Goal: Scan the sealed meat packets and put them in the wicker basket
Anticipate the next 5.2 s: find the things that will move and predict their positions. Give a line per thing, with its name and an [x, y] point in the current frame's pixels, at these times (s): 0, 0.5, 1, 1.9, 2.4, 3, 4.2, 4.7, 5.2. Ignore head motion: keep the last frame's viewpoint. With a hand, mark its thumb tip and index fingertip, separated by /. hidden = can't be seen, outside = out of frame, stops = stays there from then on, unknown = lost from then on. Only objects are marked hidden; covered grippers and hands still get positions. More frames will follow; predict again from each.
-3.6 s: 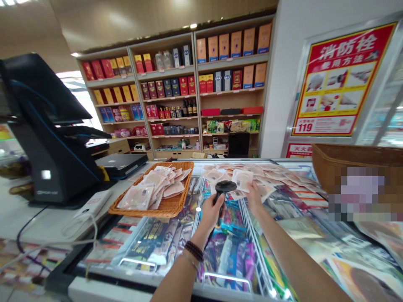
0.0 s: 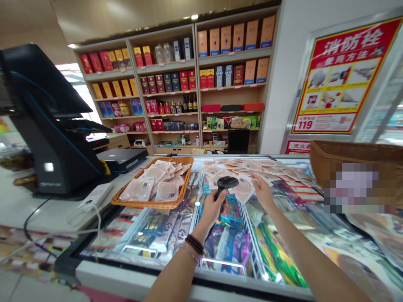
black barcode scanner: [225, 184] [227, 184] [217, 179] [125, 182] [187, 172] [225, 179] [235, 186] [227, 178] [170, 162]
sealed meat packet: [244, 187] [244, 186] [221, 181] [178, 171] hidden hidden hidden hidden hidden
sealed meat packet: hidden hidden hidden hidden hidden [263, 180] [254, 177] [254, 178] [205, 161]
left hand: [227, 188]/[224, 200] [228, 190]/[224, 201] [219, 183]/[216, 194] [131, 186]/[133, 198] [190, 176]/[189, 187] [229, 182]/[225, 193] [237, 191]/[231, 202] [229, 183]/[225, 192] [173, 166]/[172, 176]

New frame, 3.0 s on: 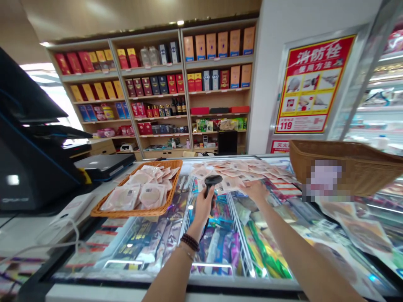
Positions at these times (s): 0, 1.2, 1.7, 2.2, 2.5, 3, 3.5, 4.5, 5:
black barcode scanner: [212, 181] [222, 187] [214, 180] [155, 167] [131, 177] [142, 176] [202, 175] [216, 185] [217, 185]
sealed meat packet: [249, 180] [240, 177] [241, 178] [194, 164] [165, 175] [165, 178] stops
sealed meat packet: hidden hidden hidden hidden hidden hidden [247, 184] [232, 174] [236, 174]
left hand: [215, 184]/[213, 194] [223, 192]/[219, 203] [216, 185]/[213, 194] [158, 171]/[158, 182] [135, 181]/[135, 195] [147, 180]/[146, 193] [206, 178]/[203, 187] [217, 191]/[214, 200] [217, 192]/[214, 202]
right hand: [237, 183]/[245, 187] [244, 176]/[247, 175] [245, 176]/[250, 178] [199, 166]/[203, 163] [173, 170]/[174, 166] [220, 171]/[219, 169] [240, 184]/[247, 184] [235, 178]/[239, 174] [240, 178]/[244, 174]

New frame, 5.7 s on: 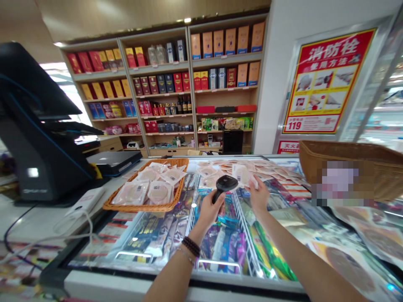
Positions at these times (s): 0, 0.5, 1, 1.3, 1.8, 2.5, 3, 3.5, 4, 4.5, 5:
black barcode scanner: [225, 185] [187, 165] [132, 164] [129, 172] [175, 164] [210, 178] [210, 179] [209, 180] [215, 180] [216, 181] [178, 160]
sealed meat packet: hidden hidden hidden hidden [228, 183] [228, 184] [228, 183] [228, 182] [235, 173] [236, 174] [217, 163]
left hand: [226, 191]/[222, 201] [191, 169]/[189, 179] [136, 168]/[137, 181] [134, 175]/[135, 189] [179, 168]/[178, 179] [213, 180]/[211, 191] [214, 181]/[212, 192] [213, 181]/[211, 192] [218, 184]/[215, 195] [218, 185]/[215, 195] [184, 163]/[183, 175]
right hand: [248, 178]/[251, 174] [241, 172]/[246, 172] unknown

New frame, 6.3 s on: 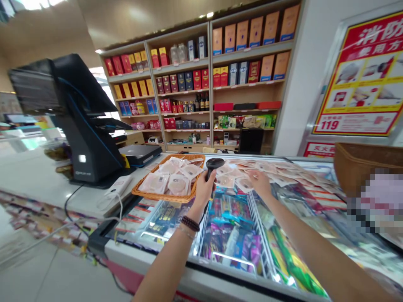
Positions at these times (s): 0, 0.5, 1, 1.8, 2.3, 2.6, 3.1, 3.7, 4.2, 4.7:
black barcode scanner: [213, 164] [218, 176] [223, 178] [226, 180] [217, 171] [190, 154] [151, 163] [197, 168] [228, 178] [228, 179]
sealed meat packet: hidden [232, 179] [237, 175] [240, 174] [242, 173] [223, 160] [194, 159] hidden hidden hidden
left hand: [217, 168]/[214, 178] [222, 177]/[218, 188] [228, 181]/[222, 192] [228, 184]/[223, 195] [220, 173]/[216, 183] [193, 156]/[191, 167] [155, 164]/[155, 176] [201, 171]/[198, 182] [232, 178]/[228, 189] [231, 180]/[227, 191]
right hand: [248, 173]/[247, 175] [233, 180]/[236, 182] [245, 175]/[248, 178] [248, 172]/[250, 178] [249, 170]/[251, 175] [229, 157]/[230, 160] [202, 157]/[201, 157] [259, 177]/[257, 176] [242, 186]/[252, 183] [246, 180]/[251, 178]

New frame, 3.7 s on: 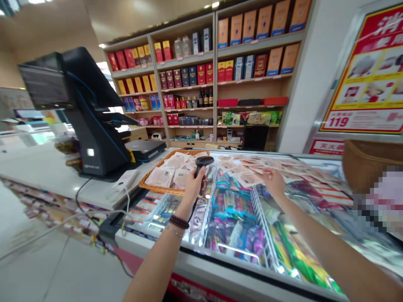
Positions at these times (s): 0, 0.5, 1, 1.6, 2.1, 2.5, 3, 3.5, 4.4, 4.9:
black barcode scanner: [203, 163] [233, 173] [233, 174] [240, 176] [240, 175] [226, 160] [175, 148] [166, 155] [235, 171] [233, 171]
sealed meat packet: [249, 179] [251, 179] [249, 177] [257, 170] [258, 169] [237, 160] [212, 149] hidden hidden hidden
sealed meat packet: hidden hidden hidden hidden hidden hidden hidden hidden [282, 174] [265, 172]
left hand: [206, 165]/[203, 176] [237, 173]/[232, 184] [236, 175]/[232, 186] [242, 180]/[236, 191] [243, 180]/[236, 190] [229, 164]/[225, 175] [177, 151]/[177, 163] [170, 157]/[171, 171] [240, 173]/[234, 184] [238, 174]/[233, 185]
right hand: [264, 173]/[261, 172] [246, 181]/[256, 179] [251, 176]/[256, 174] [258, 171]/[263, 176] [259, 172]/[263, 176] unknown

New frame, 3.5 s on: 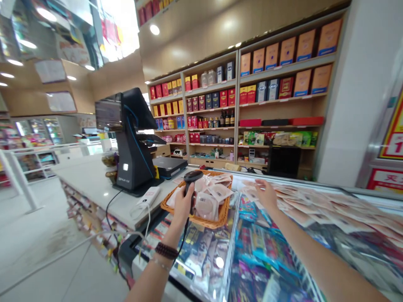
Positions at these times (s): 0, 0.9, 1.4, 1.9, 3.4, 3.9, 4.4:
black barcode scanner: [191, 178] [268, 205] [265, 205] [267, 204] [221, 176] [181, 180] [218, 182]
sealed meat packet: hidden [339, 219] [312, 214] [307, 211] [268, 183] [219, 177] hidden
left hand: [196, 181]/[194, 195] [277, 210]/[267, 222] [273, 210]/[266, 223] [270, 209]/[265, 221] [224, 180]/[221, 193] [185, 183]/[183, 196] [220, 186]/[217, 199]
right hand: [255, 184]/[254, 183] [312, 207]/[322, 223] [310, 209]/[323, 221] [308, 210]/[316, 218] [271, 183]/[277, 186] unknown

